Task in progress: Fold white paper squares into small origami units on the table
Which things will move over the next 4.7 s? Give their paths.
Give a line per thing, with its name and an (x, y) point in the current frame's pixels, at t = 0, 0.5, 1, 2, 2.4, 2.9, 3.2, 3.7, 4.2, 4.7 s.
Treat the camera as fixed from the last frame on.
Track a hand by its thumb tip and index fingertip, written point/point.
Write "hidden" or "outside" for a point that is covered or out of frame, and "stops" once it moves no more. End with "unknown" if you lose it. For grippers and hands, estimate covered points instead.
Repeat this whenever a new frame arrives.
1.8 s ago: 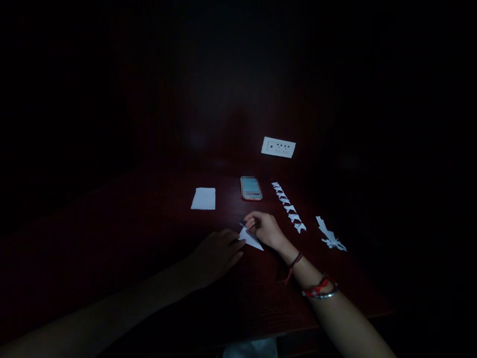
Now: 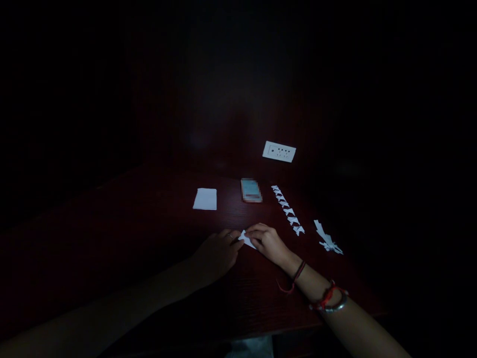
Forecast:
right hand: (252, 239)/(242, 237) (252, 239)/(242, 237) (253, 239)/(243, 237) (256, 241)/(249, 237) (261, 241)/(255, 240) (261, 237)/(255, 227) (261, 237)/(259, 230) (260, 237)/(261, 234) (261, 235)/(261, 235) (258, 233)/(255, 231)

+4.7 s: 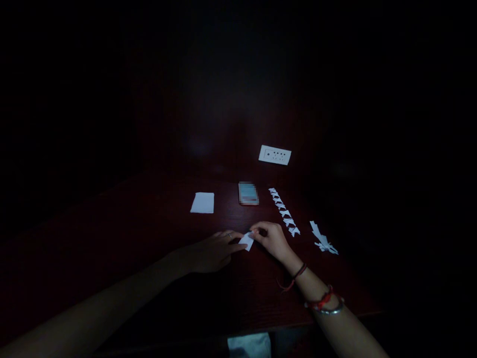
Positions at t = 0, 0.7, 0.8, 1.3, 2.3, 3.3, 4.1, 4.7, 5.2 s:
right hand: (253, 233)/(250, 231) (254, 235)/(251, 234) (253, 235)/(248, 235) (256, 237)/(249, 237) (255, 244)/(245, 244) (254, 242)/(246, 243) (254, 242)/(247, 242) (258, 245)/(250, 244) (259, 242)/(250, 238)

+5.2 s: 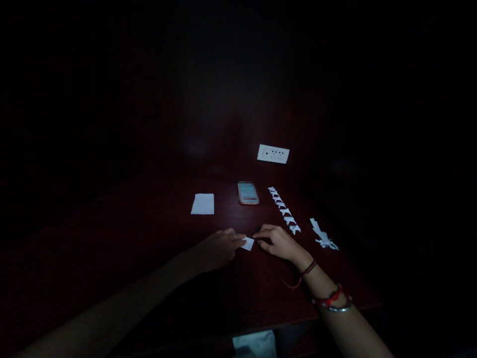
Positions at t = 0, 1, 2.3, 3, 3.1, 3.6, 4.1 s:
left hand: (232, 250)/(249, 243) (246, 243)/(247, 239) (242, 236)/(242, 241) (239, 240)/(241, 244) (231, 234)/(232, 238) (244, 255)/(254, 248) (245, 250)/(250, 244)
right hand: (262, 241)/(253, 238) (252, 241)/(253, 240) (255, 238)/(252, 240) (257, 240)/(257, 243) (261, 236)/(259, 240) (262, 237)/(259, 239) (255, 251)/(250, 244)

